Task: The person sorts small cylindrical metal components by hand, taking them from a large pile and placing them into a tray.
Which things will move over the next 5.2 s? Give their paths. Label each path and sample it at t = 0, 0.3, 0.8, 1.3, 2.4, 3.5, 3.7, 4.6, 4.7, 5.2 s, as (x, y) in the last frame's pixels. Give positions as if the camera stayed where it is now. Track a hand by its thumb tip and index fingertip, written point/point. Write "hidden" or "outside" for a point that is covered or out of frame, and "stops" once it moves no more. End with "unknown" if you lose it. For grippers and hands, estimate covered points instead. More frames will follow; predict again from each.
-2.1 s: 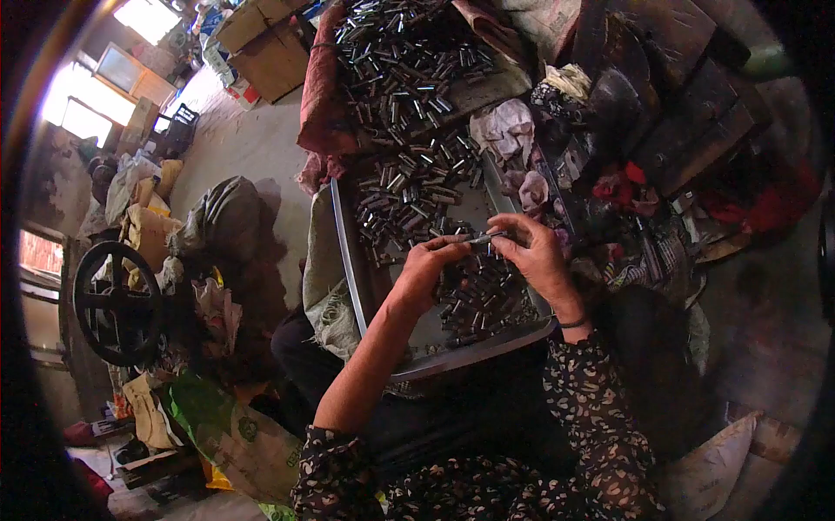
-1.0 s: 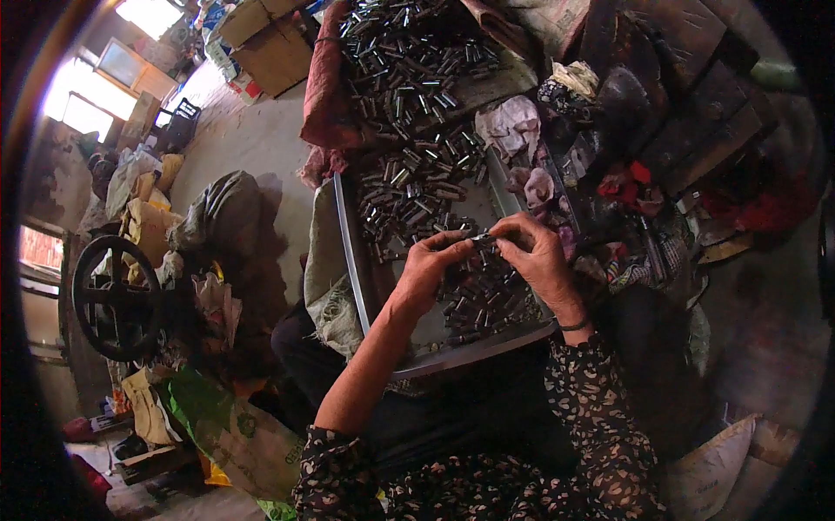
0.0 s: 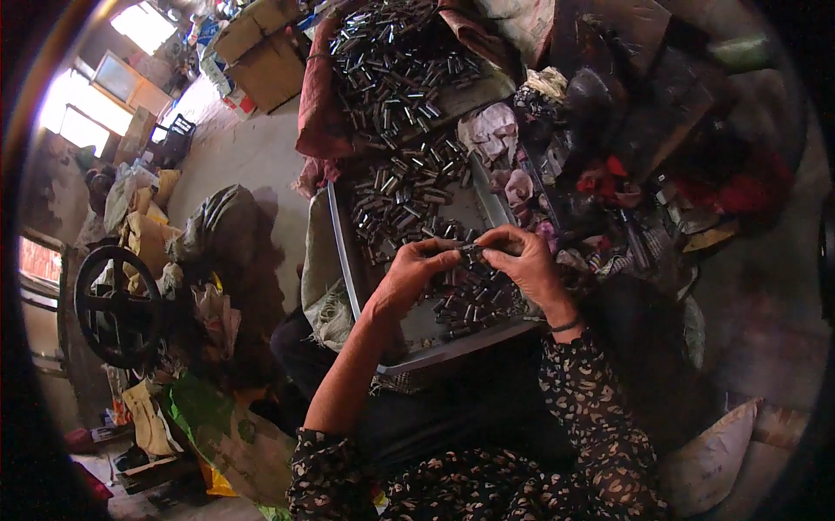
large press handwheel with red cloth wrap: (744, 98) (744, 98) (744, 98) (744, 98) (748, 116) (729, 90) stops
handful of small metal cylinders: hidden hidden hidden hidden hidden (377, 232) (353, 253) (360, 270) (368, 271) (397, 289)
small metal cylinder: (468, 249) (470, 253) (489, 256) (533, 214) (538, 162) hidden hidden hidden hidden hidden
left hand: (458, 254)/(461, 251) (460, 259)/(460, 259) (475, 262)/(476, 262) (519, 218)/(517, 224) (533, 162)/(529, 166) (359, 206)/(381, 204) (333, 223)/(358, 215) (346, 238)/(362, 239) (356, 239)/(371, 240) (388, 263)/(407, 263)
right hand: (486, 254)/(481, 243) (488, 257)/(482, 245) (502, 263)/(499, 246) (768, 187)/(791, 187) (771, 97)/(777, 93) (444, 249)/(441, 222) (412, 293)/(409, 260) (437, 272)/(433, 269) (437, 272)/(433, 268) (422, 220)/(411, 209)

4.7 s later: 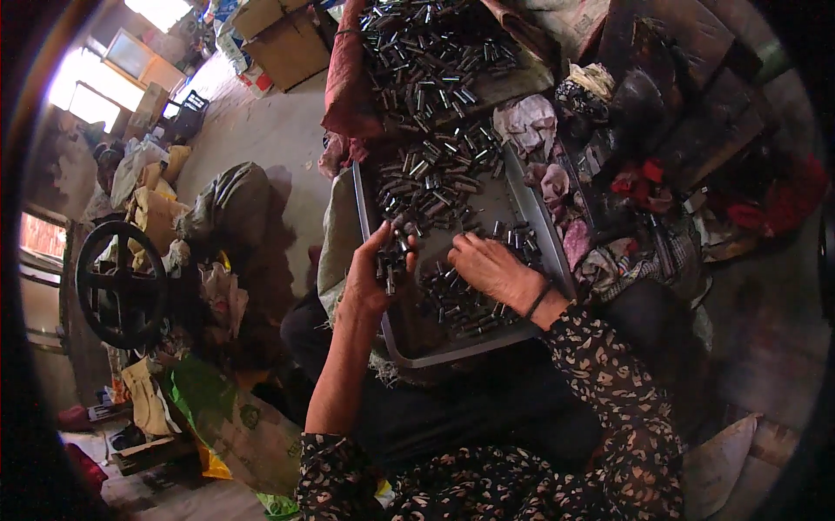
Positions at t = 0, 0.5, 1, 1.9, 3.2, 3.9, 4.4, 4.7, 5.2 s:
handful of small metal cylinders: (393, 258) (423, 278) (398, 268) (423, 261) hidden hidden hidden hidden hidden
small metal cylinder: hidden hidden (479, 226) (479, 249) (494, 231) (481, 239) (473, 247) stops
left hand: (382, 224)/(398, 226) (415, 251)/(434, 252) (386, 236)/(402, 238) (451, 252)/(451, 246) (451, 243)/(446, 229) (463, 258)/(462, 252) (464, 258)/(463, 250) stops
right hand: (463, 263)/(459, 258) (452, 209)/(441, 196) (492, 230)/(487, 225) (477, 262)/(478, 243) (504, 232)/(497, 214) (489, 244)/(487, 230) (492, 242)/(486, 239) stops

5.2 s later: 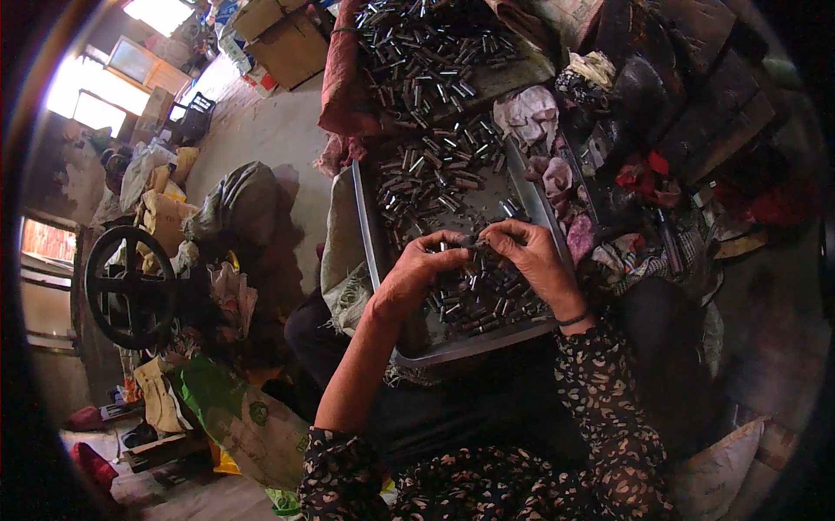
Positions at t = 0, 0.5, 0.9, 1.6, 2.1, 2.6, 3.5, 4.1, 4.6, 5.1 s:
large press handwheel with red cloth wrap: (778, 109) (778, 109) (778, 109) (778, 109) (778, 109) (778, 109) (778, 109) (773, 82) (772, 87) (777, 95)
small metal cylinder: (476, 244) (475, 251) (474, 250) (472, 254) (475, 256) (477, 258) (525, 208) (556, 175) (582, 154) (587, 152)
left hand: (466, 250)/(468, 244) (469, 259)/(468, 262) (470, 255)/(470, 256) (467, 261)/(472, 263) (464, 263)/(468, 261) (473, 263)/(475, 263) (324, 227)/(334, 229) (549, 179)/(550, 189) (573, 154)/(575, 168) (590, 153)/(580, 161)
right hand: (489, 235)/(485, 234) (488, 236)/(484, 240) (488, 239)/(484, 240) (483, 246)/(481, 244) (486, 242)/(481, 246) (484, 245)/(477, 248) (619, 250)/(607, 236) unknown

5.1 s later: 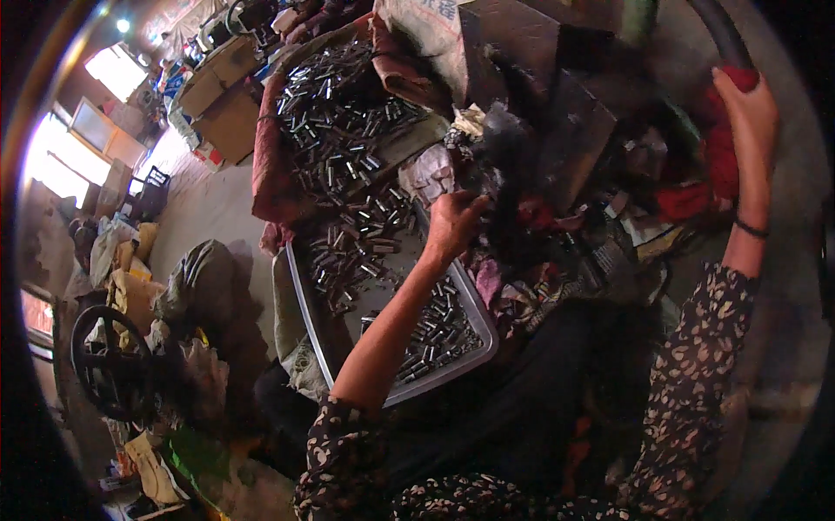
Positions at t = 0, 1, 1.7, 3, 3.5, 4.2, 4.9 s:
large press handwheel with red cloth wrap: (678, 76) (665, 94) stops
handful of small metal cylinders: hidden (323, 309) (341, 324) hidden hidden hidden hidden
small metal cylinder: hidden hidden hidden (443, 252) (444, 250) (443, 256) (422, 273)
left hand: (487, 199)/(482, 207) (307, 284)/(318, 284) (322, 304)/(339, 300) (408, 268)/(411, 256) (399, 283)/(399, 282) (411, 261)/(416, 261) (411, 279)/(413, 275)
right hand: (718, 68)/(731, 70) (380, 312)/(379, 306) (402, 311)/(398, 308) (443, 251)/(442, 247) (450, 248)/(446, 247) (448, 255)/(444, 251) (435, 261)/(430, 263)

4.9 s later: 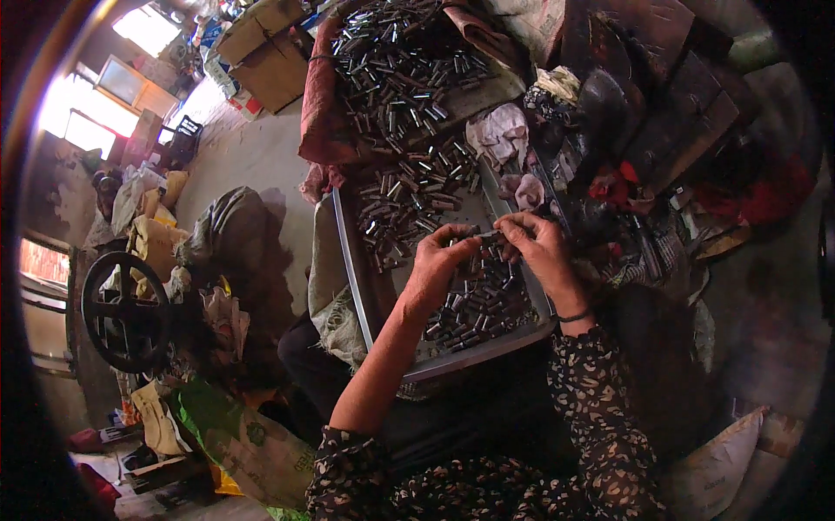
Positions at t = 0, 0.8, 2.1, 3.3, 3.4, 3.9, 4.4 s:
handful of small metal cylinders: hidden hidden hidden (425, 236) (401, 254) (375, 280) (403, 256)
small metal cylinder: (487, 234) (484, 251) (546, 164) hidden hidden hidden hidden
left hand: (475, 239)/(475, 236) (480, 256)/(482, 260) (540, 164)/(540, 178) (411, 207)/(429, 205) (386, 228)/(405, 225) (359, 254)/(376, 252) (419, 249)/(420, 244)
right hand: (503, 223)/(496, 225) (490, 246)/(490, 237) (782, 117)/(791, 120) (503, 256)/(496, 251) (489, 255)/(482, 250) (464, 270)/(464, 266) (463, 260)/(462, 254)

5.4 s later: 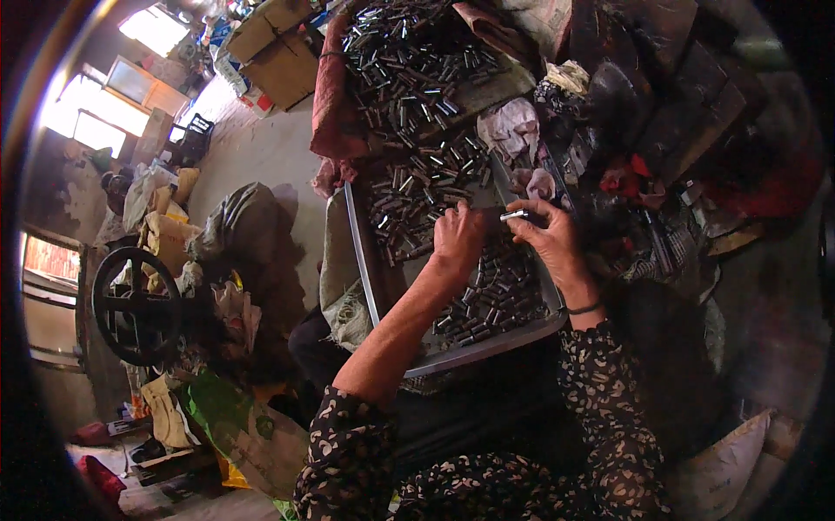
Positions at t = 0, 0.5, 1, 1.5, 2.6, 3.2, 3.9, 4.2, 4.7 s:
large press handwheel with red cloth wrap: (759, 100) (759, 100) (759, 100) (759, 100) (759, 100) (759, 100) (750, 77) (748, 82) (755, 93)
small metal cylinder: (514, 215) (500, 225) (485, 232) (480, 232) (478, 245) (533, 234) (553, 166) (562, 162) hidden
left hand: (471, 227)/(471, 222) (471, 229)/(477, 225) (473, 236)/(479, 232) (470, 239)/(475, 231) (473, 250)/(474, 246) (522, 236)/(519, 237) (550, 167)/(552, 180) (556, 161)/(548, 162) (569, 159)/(559, 163)
right hand: (510, 220)/(508, 209) (507, 223)/(506, 216) (497, 227)/(497, 227) (496, 228)/(498, 224) (487, 236)/(489, 232) (759, 223)/(785, 212) (787, 135)/(801, 140) unknown

